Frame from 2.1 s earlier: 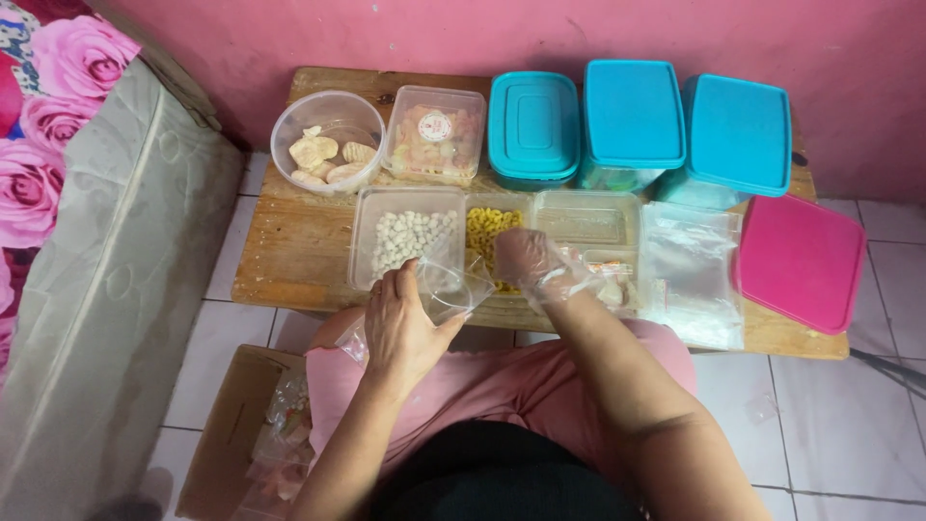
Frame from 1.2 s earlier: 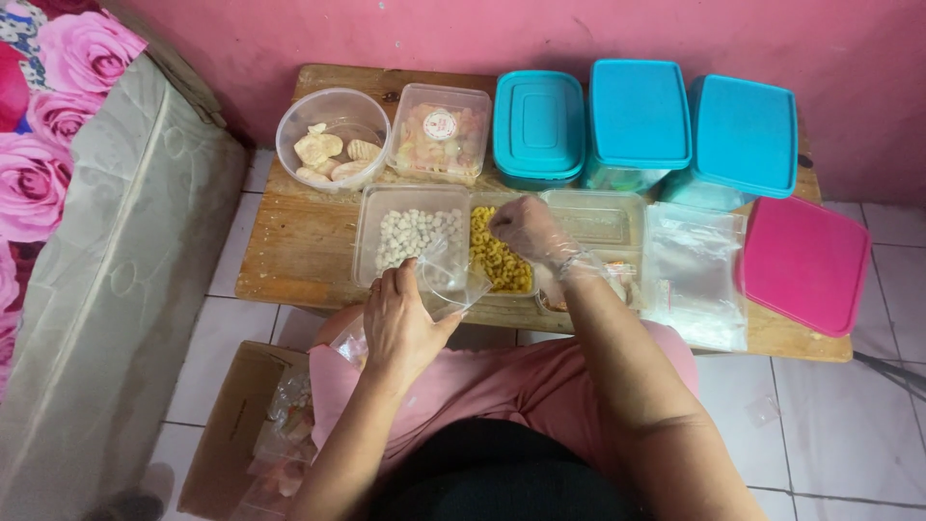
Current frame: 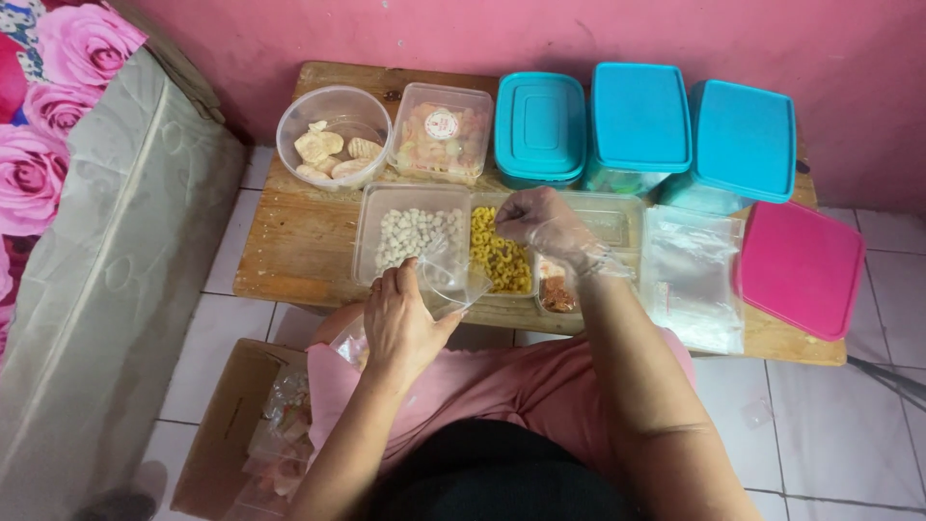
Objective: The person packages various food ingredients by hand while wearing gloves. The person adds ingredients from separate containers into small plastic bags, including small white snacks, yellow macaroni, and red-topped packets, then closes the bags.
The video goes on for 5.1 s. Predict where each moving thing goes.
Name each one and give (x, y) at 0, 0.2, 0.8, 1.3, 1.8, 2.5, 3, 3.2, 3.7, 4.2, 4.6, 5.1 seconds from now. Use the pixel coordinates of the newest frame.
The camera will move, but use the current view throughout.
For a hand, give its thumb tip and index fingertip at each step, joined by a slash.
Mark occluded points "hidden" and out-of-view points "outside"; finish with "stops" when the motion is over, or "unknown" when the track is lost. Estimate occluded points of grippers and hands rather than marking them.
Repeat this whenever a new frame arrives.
clear plastic zip bag: (441, 285) (447, 286) (444, 285) (445, 285) (455, 287) (447, 283) (453, 288) (459, 290) (456, 291) (448, 289) (446, 272) (478, 284)
left hand: (458, 317)/(414, 261) (460, 319)/(420, 263) (460, 316)/(414, 257) (460, 317)/(418, 261) (473, 320)/(428, 260) (462, 319)/(420, 261) (465, 319)/(427, 262) (473, 319)/(434, 258) (477, 313)/(433, 253) (469, 313)/(420, 252) (457, 310)/(414, 251) (495, 313)/(451, 252)
right hand: (496, 230)/(492, 223) (481, 256)/(476, 248) (490, 248)/(497, 252) (487, 229)/(487, 223) (491, 254)/(500, 245) (493, 239)/(489, 235) (475, 258)/(464, 247) (475, 271)/(459, 261) (500, 239)/(499, 238) (500, 254)/(502, 246) (505, 220)/(505, 212) (505, 238)/(493, 232)

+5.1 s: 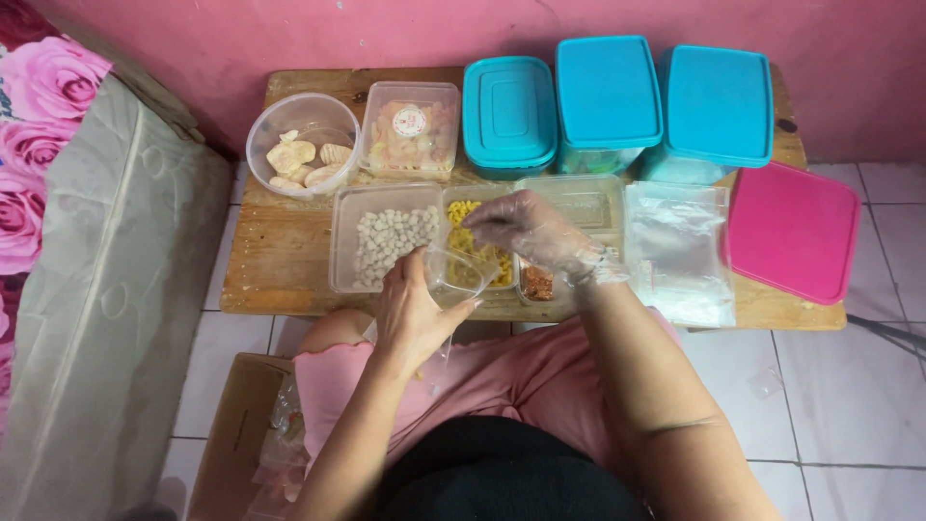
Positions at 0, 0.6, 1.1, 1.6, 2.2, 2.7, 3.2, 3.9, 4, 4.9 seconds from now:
clear plastic zip bag: (454, 281) (426, 283) (439, 281) (455, 279) (425, 278) (434, 275) (446, 274) (445, 290) (434, 282) (315, 288)
small portion of yellow macaroni: hidden hidden hidden hidden hidden hidden hidden (447, 345) (454, 342) (431, 366)
left hand: (474, 308)/(426, 251) (449, 302)/(394, 248) (455, 308)/(407, 258) (472, 303)/(427, 255) (446, 297)/(389, 246) (451, 299)/(400, 252) (462, 298)/(413, 251) (472, 282)/(420, 235) (459, 263)/(411, 224) (258, 362)/(370, 200)
right hand: (476, 232)/(464, 227) (468, 260)/(476, 254) (481, 240)/(479, 231) (468, 243)/(455, 234) (460, 232)/(468, 241) (482, 245)/(479, 233) (474, 229)/(477, 220) (502, 197)/(497, 192) (500, 199)/(498, 195) (483, 243)/(488, 245)

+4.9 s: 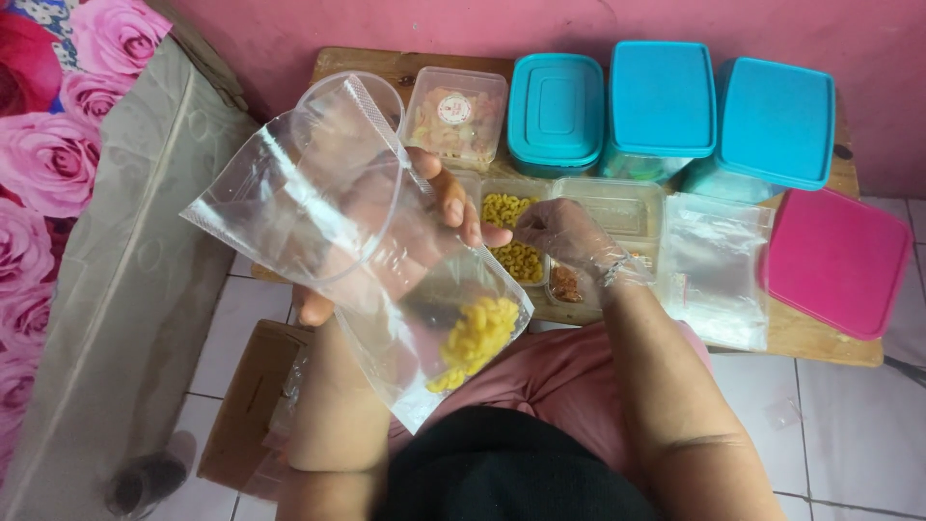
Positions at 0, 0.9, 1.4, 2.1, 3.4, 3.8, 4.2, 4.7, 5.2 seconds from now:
clear plastic zip bag: (369, 249) (413, 207) (385, 247) (413, 276) (465, 279) (459, 286) (460, 285) (465, 288) (491, 293)
small portion of yellow macaroni: (475, 340) (464, 291) (464, 361) (429, 325) (433, 318) (434, 320) (448, 315) (443, 323) (465, 298)
left hand: (307, 316)/(432, 168) (378, 142)/(439, 128) (306, 246)/(470, 162) (447, 268)/(406, 207) (507, 269)/(477, 266) (512, 262)/(475, 258) (513, 260)/(474, 262) (494, 273)/(475, 249) (498, 355)/(484, 244)
right hand: (515, 234)/(518, 236) (513, 243)/(489, 222) (514, 246)/(490, 225) (512, 264)/(514, 262) (535, 199)/(534, 190) (535, 204)/(534, 196) (535, 207)/(533, 204) (531, 213)/(530, 205) (536, 215)/(533, 210)

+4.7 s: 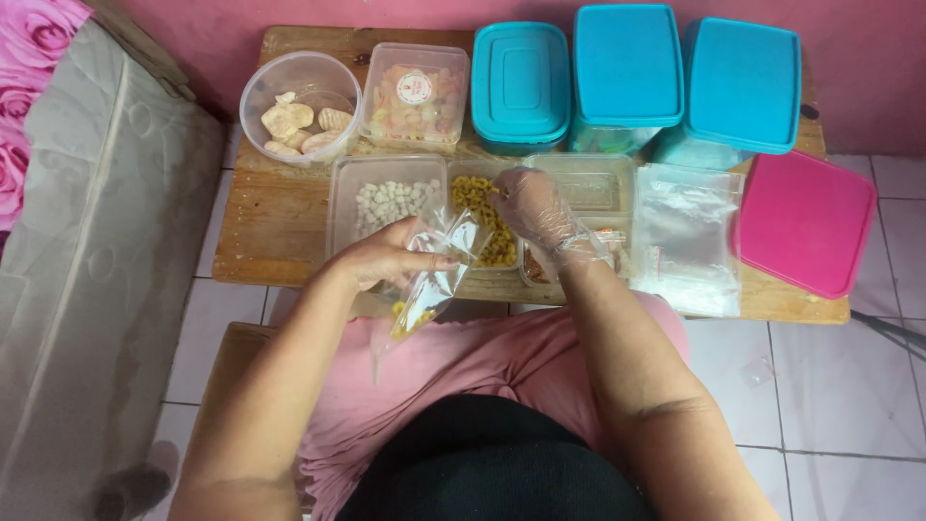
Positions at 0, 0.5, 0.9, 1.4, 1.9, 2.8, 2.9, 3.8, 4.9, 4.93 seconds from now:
clear plastic zip bag: (428, 279) (449, 287) (485, 386) (331, 245) (372, 217) (451, 249) (450, 255) (433, 285) (450, 195) (450, 188)
small portion of yellow macaroni: (408, 317) (421, 294) (432, 303) (452, 320) (463, 300) (437, 319) (432, 327) (413, 342) (390, 251) (383, 233)
left hand: (456, 263)/(437, 238) (460, 350)/(438, 235) (515, 382)/(456, 330) (340, 275)/(282, 151) (326, 279)/(373, 119) (432, 311)/(430, 243) (430, 317)/(422, 256) (405, 328)/(402, 285) (341, 239)/(387, 221) (328, 240)/(383, 221)
right hand: (495, 196)/(495, 187) (500, 198)/(498, 192) (499, 199)/(502, 195) (479, 202)/(462, 215) (491, 266)/(483, 265) (500, 200)/(495, 208) (515, 190)/(521, 178) (522, 209)/(524, 189) (530, 205)/(536, 207) (533, 206)/(539, 209)

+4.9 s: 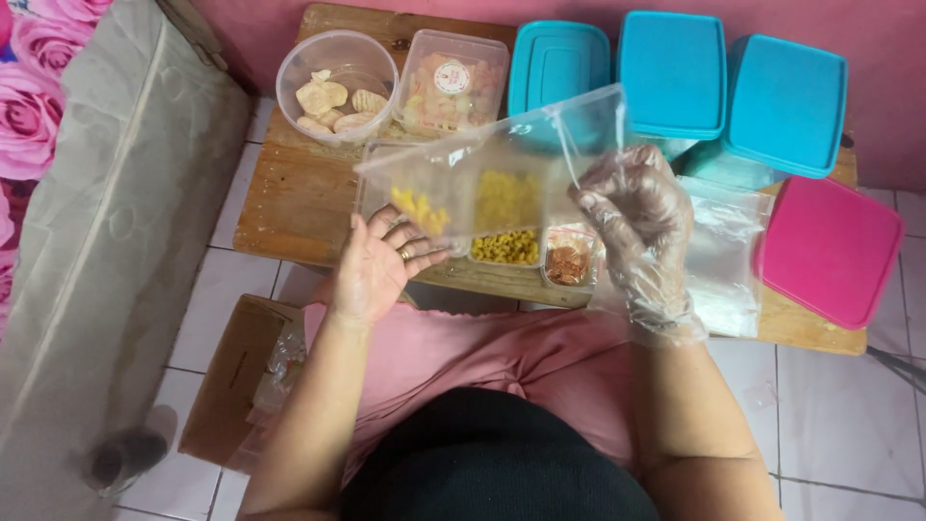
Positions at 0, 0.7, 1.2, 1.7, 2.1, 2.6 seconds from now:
clear plastic zip bag: (492, 171) (505, 166) (495, 181) (481, 191) (482, 222) (496, 266)
small portion of yellow macaroni: (420, 210) (409, 182) (425, 226) (439, 232) hidden hidden
left hand: (356, 215)/(412, 201) (311, 201)/(392, 169) (324, 189)/(401, 151) (452, 239)/(340, 163) (499, 278)/(421, 186) (542, 315)/(459, 229)
right hand: (574, 197)/(580, 200) (588, 217)/(608, 203) (587, 207)/(581, 208) (561, 208)/(563, 206) (518, 249)/(524, 249) (518, 306)/(526, 288)

